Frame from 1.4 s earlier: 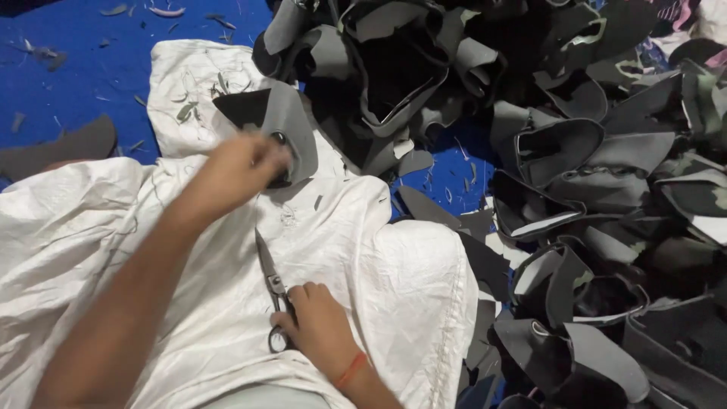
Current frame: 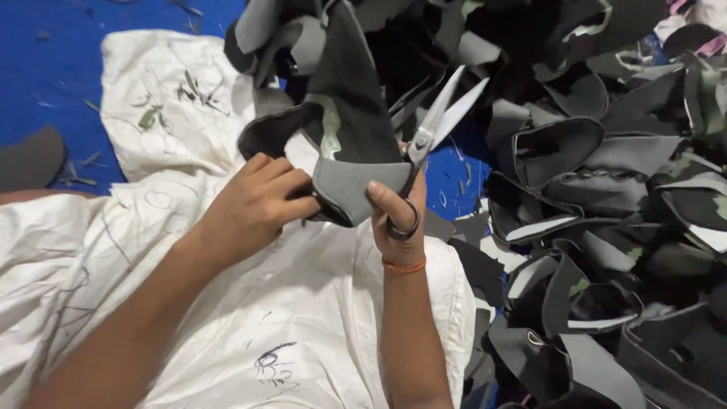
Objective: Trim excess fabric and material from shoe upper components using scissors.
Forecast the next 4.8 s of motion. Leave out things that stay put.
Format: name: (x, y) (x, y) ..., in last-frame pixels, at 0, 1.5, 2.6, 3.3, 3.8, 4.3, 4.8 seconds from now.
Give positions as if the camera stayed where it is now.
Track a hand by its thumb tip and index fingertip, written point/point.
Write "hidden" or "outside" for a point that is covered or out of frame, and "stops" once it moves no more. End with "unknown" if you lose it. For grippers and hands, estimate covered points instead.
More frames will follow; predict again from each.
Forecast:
large metal scissors: (421, 144) (277, 207) hidden (342, 196) (297, 218) (296, 223) (295, 226)
black and grey shoe upper with green trim: (338, 131) (275, 107) (363, 162) (221, 108) (202, 112) (202, 113) (209, 121)
left hand: (285, 208)/(313, 204) (227, 132)/(232, 123) (263, 157)/(276, 141) (229, 153)/(238, 126) (207, 155)/(216, 131) (206, 156)/(209, 127) (214, 168)/(219, 134)
right hand: (378, 191)/(382, 143) (318, 221)/(268, 240) (403, 194)/(389, 178) (335, 250)/(325, 194) (295, 276)/(278, 226) (279, 274)/(285, 255) (278, 289)/(284, 261)

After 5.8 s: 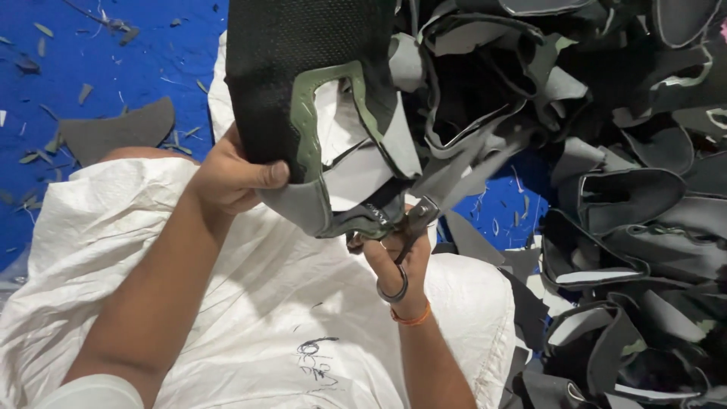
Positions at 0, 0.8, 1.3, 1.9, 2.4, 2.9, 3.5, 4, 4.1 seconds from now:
large metal scissors: (423, 214) (415, 195) (412, 197) (484, 248) (370, 226) (370, 216) (375, 206) (424, 180) (437, 177)
black and grey shoe upper with green trim: (321, 119) (348, 257) (318, 117) (316, 137) (338, 128) (333, 125) (302, 153) (316, 134) (316, 127)
left hand: (282, 172)/(291, 119) (364, 250)/(392, 238) (277, 78)/(306, 54) (290, 113)/(309, 102) (287, 116)/(326, 75) (293, 122)/(340, 116) (271, 112)/(309, 78) (302, 123)/(318, 96) (305, 127)/(317, 98)
right hand: (369, 241)/(380, 209) (401, 218)/(414, 187) (376, 231)/(390, 191) (500, 321)/(419, 264) (440, 262)/(340, 250) (401, 272)/(347, 248) (387, 258)/(358, 252) (406, 225)/(388, 209) (408, 222)/(395, 202)

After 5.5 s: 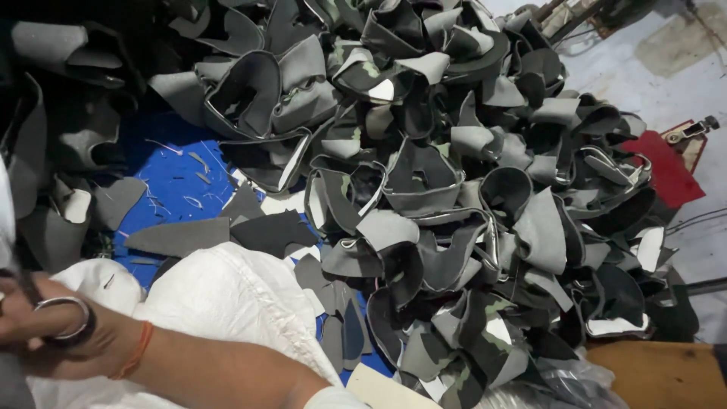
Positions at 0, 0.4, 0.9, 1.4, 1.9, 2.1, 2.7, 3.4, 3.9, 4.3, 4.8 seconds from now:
large metal scissors: (28, 290) (159, 157) (67, 191) (41, 216) (109, 209) (124, 203) (125, 203) (55, 237) (69, 201) (103, 177) (53, 191)
black and grey shoe upper with green trim: hidden (9, 260) outside outside hidden hidden hidden hidden hidden hidden hidden
left hand: outside/(54, 216) outside outside outside outside (80, 217)/(11, 199) (35, 197)/outside outside/(38, 365) outside outside outside/(63, 338)
right hand: (31, 346)/(15, 340) (136, 254)/(117, 245) (53, 280)/(44, 202) (54, 288)/(7, 260) (88, 266)/(78, 222) (90, 249)/(81, 216) (90, 230)/(92, 203) (46, 284)/(57, 239) (42, 243)/(56, 226) (66, 206)/(76, 190) (29, 229)/(37, 202)

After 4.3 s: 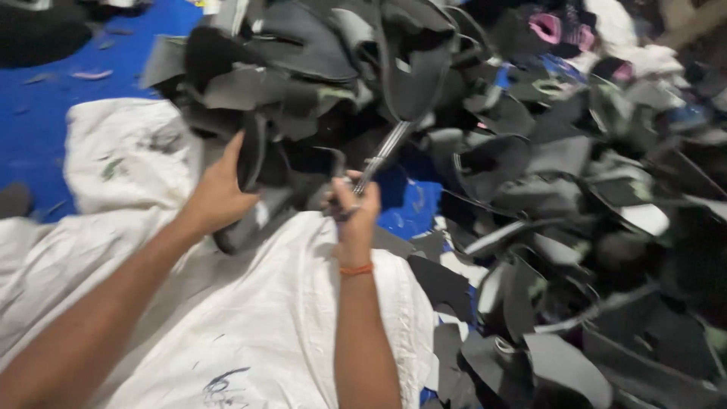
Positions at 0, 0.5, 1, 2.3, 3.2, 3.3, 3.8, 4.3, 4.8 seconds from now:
large metal scissors: (366, 176) (342, 169) (311, 232) (290, 249) (316, 217) (318, 225) (331, 216) (343, 244) (277, 304)
black and grey shoe upper with green trim: (264, 187) (194, 259) (178, 239) (193, 236) (196, 198) (221, 217) (250, 236) (251, 228) (266, 228)
left hand: (257, 192)/(238, 133) (239, 289)/(280, 255) (207, 288)/(265, 248) (202, 299)/(261, 240) (222, 244)/(171, 162) (251, 250)/(218, 179) (228, 293)/(234, 292) (220, 257)/(227, 254) (223, 258)/(227, 256)
right hand: (339, 181)/(346, 175) (317, 183)/(329, 170) (295, 242)/(316, 226) (292, 263)/(285, 264) (271, 273)/(284, 223) (268, 266)/(280, 221) (290, 252)/(298, 222) (312, 271)/(332, 247) (315, 318)/(270, 339)

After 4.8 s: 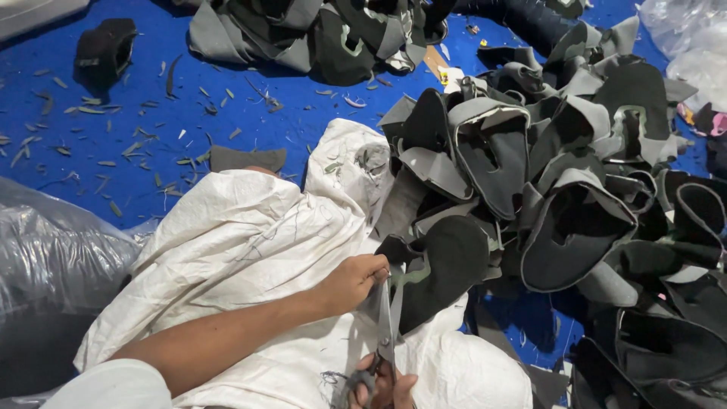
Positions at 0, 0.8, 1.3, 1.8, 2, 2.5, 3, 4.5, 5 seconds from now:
large metal scissors: (385, 339) (396, 328) (415, 340) (520, 326) (552, 289) (516, 274) (518, 282) (441, 275) (454, 263)
black and grey shoe upper with green trim: (432, 273) (433, 274) (422, 284) (456, 247) (501, 212) (447, 231) (432, 262) (379, 173) (430, 218)
left hand: (377, 276)/(381, 277) (374, 276)/(383, 274) (373, 245)/(378, 230) (428, 241)/(438, 238) (436, 230)/(451, 212) (417, 247)/(406, 243) (400, 217)/(402, 221) (387, 185)/(404, 179) (414, 241)/(408, 236)
right hand: (413, 374)/(363, 366) (422, 362)/(376, 349) (390, 364)/(394, 350) (458, 311)/(497, 294) (479, 292)/(501, 269) (451, 277)/(459, 262) (466, 306)/(495, 289) (405, 293)/(410, 272) (400, 271)/(433, 250)

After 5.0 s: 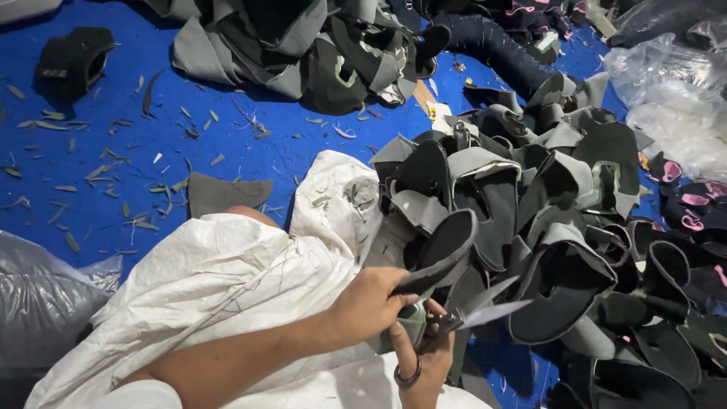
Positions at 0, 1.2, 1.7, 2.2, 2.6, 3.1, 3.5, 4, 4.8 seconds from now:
large metal scissors: (451, 322) (486, 321) (509, 333) (496, 322) (496, 337) (482, 319) (419, 341) (423, 342) (479, 330)
black and grey shoe upper with green trim: (429, 273) (428, 289) (430, 284) (448, 343) (429, 362) (403, 322) (417, 276) (423, 277) (395, 259)
left hand: (414, 301)/(407, 293) (411, 318)/(424, 296) (414, 310)/(426, 288) (411, 349)/(421, 343) (367, 392)/(398, 398) (409, 291)/(421, 306) (389, 238)/(423, 236) (391, 243)/(423, 228) (371, 249)/(390, 247)
right hand: (394, 328)/(429, 305) (434, 341)/(457, 317) (467, 348)/(484, 323) (447, 349)/(460, 318) (460, 356)/(469, 332) (452, 325)/(481, 312) (468, 388)/(394, 353) (461, 392)/(394, 369) (449, 362)/(432, 336)

